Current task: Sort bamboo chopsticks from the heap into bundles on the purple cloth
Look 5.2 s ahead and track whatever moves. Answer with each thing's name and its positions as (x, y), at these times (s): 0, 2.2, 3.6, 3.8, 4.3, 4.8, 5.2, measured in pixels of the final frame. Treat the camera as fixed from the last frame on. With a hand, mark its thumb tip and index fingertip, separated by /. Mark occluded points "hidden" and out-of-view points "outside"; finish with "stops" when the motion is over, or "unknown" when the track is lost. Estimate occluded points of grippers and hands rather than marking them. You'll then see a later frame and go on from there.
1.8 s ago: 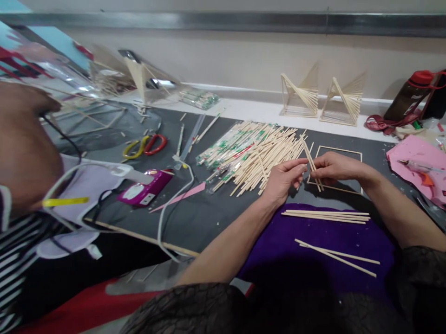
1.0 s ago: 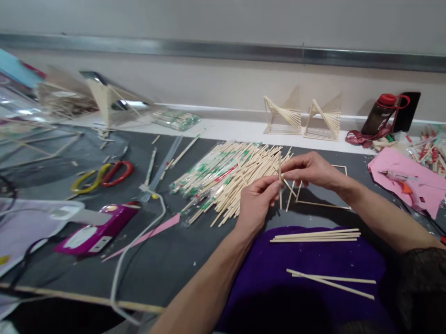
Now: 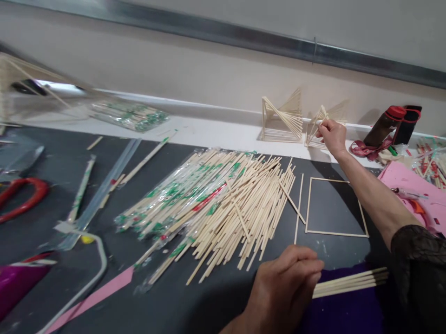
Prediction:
bamboo chopstick: (317, 129) (311, 130) (235, 215) (211, 213) (215, 212) (224, 211) (220, 210)
heap of bamboo chopsticks: (247, 209) (247, 209) (247, 209) (268, 209) (263, 207) (267, 206) (267, 206)
left hand: (315, 274)/(324, 272) (317, 282)/(324, 277) (247, 214)/(243, 225) (223, 208)/(223, 217) (227, 208)/(227, 217) (235, 209)/(233, 216) (230, 211)/(233, 218)
right hand: (321, 127)/(317, 130) (318, 126)/(312, 134) (300, 214)/(300, 216) (292, 208)/(296, 211) (289, 208)/(277, 210) (279, 204)/(265, 205) (291, 193)/(281, 196)

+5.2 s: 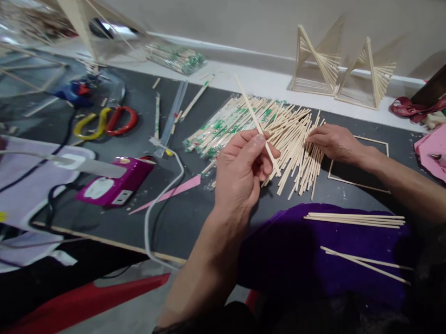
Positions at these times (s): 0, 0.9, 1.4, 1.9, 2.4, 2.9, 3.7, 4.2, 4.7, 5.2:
bamboo chopstick: (259, 126) (273, 134) (275, 134) (285, 141) (265, 133) (260, 128) (266, 131) stops
bamboo chopstick: hidden hidden hidden (348, 110) (330, 137) hidden hidden hidden hidden hidden
left hand: (268, 126)/(268, 139) (281, 138)/(278, 146) (282, 139)/(280, 147) (294, 145)/(290, 149) (276, 136)/(272, 145) (271, 129)/(266, 141) (275, 135)/(271, 143) stops
right hand: (316, 143)/(305, 146) (310, 165)/(311, 168) (315, 166)/(313, 169) (338, 113)/(337, 114) (327, 138)/(320, 139) (297, 159)/(296, 161) (295, 169)/(291, 154) (302, 170)/(307, 164) (301, 172)/(297, 159) (307, 164)/(305, 161)

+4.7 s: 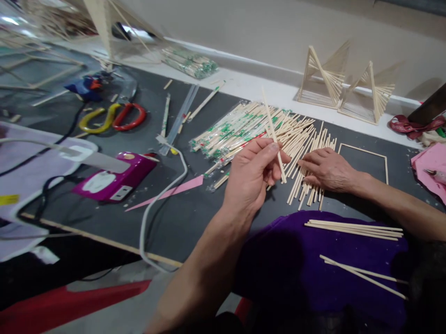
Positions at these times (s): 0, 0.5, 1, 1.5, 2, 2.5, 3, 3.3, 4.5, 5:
bamboo chopstick: (275, 137) (275, 138) (276, 137) (284, 144) (297, 150) (293, 154) (288, 147) (291, 149) hidden (352, 96)
bamboo chopstick: hidden hidden hidden (314, 130) (302, 150) (294, 151) (290, 146) (293, 148) hidden (353, 96)
left hand: (281, 142)/(280, 150) (281, 142)/(280, 150) (283, 141)/(280, 150) (292, 149)/(291, 155) (307, 160)/(302, 164) (304, 162)/(298, 163) (302, 161)/(296, 162) (305, 165)/(297, 166) (305, 170)/(305, 172) (305, 179)/(305, 183)
right hand: (303, 179)/(299, 167) (309, 172)/(306, 169) (301, 156)/(302, 163) (309, 137)/(310, 140) (297, 151)/(304, 151) (298, 160)/(300, 158) (300, 183)/(300, 174) (301, 183)/(299, 175) unknown

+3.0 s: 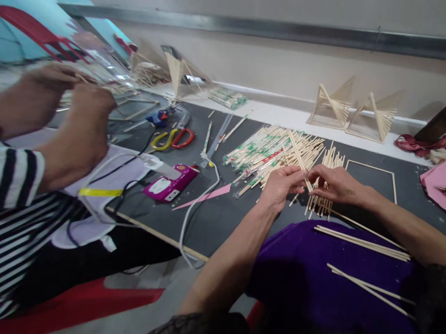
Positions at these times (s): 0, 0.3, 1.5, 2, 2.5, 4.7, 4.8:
bamboo chopstick: (300, 161) (303, 163) hidden (357, 117) (355, 117) stops
bamboo chopstick: (302, 161) (304, 163) hidden (359, 117) (357, 117) stops
left hand: (312, 173)/(307, 174) (314, 176)/(308, 178) (314, 181)/(314, 183) (314, 189)/(315, 193) (315, 192)/(320, 197) (318, 196)/(323, 201) (318, 197)/(323, 203)

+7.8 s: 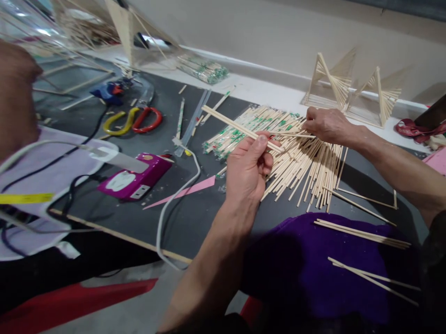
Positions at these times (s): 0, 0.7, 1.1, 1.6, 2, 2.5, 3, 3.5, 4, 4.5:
bamboo chopstick: (242, 129) (242, 130) (243, 130) (246, 131) (249, 132) (257, 133) (268, 135) (270, 135) stops
bamboo chopstick: (243, 126) (243, 127) (245, 128) (247, 128) (250, 129) (258, 131) (269, 132) (272, 133) stops
left hand: (269, 132)/(268, 137) (268, 130)/(268, 136) (271, 131)/(270, 136) (273, 135)/(273, 138) (275, 136)/(274, 139) (282, 139)/(280, 142) (289, 142)/(288, 145) (293, 143)/(290, 148) stops
right hand: (308, 127)/(306, 127) (305, 134)/(301, 132) (307, 168)/(309, 174) (297, 166)/(291, 167) (305, 173)/(306, 177) (353, 152)/(347, 154) (363, 196)/(361, 198) (368, 196)/(367, 200) (357, 184)/(352, 186) (324, 177)/(317, 179)

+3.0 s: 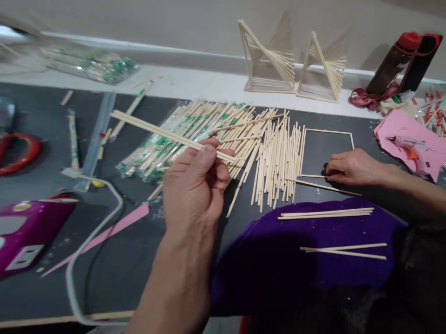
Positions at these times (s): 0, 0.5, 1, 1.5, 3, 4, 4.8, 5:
bamboo chopstick: (175, 138) (178, 138) (186, 143) (181, 141) (181, 141) (196, 142) (203, 144) (205, 144)
bamboo chopstick: (176, 135) (179, 135) (186, 139) (182, 138) (182, 138) (197, 138) (204, 141) (206, 141)
bamboo chopstick: hidden hidden hidden hidden hidden (285, 141) (306, 71) (307, 74)
heap of bamboo chopsticks: (267, 154) (267, 154) (267, 154) (265, 153) (260, 149) (253, 145) (246, 140) (246, 140)
left hand: (216, 141)/(216, 145) (221, 142)/(220, 148) (224, 144)/(223, 148) (223, 144)/(223, 149) (225, 145)/(225, 149) (237, 152)/(236, 153) (240, 151)/(239, 155) (241, 151)/(239, 156)
right hand: (329, 177)/(328, 178) (334, 175)/(334, 179) (319, 167)/(317, 169) (285, 169)/(280, 172) (295, 150)/(293, 156) (286, 149)/(288, 154) (313, 63)/(308, 65) (315, 66)/(310, 68)

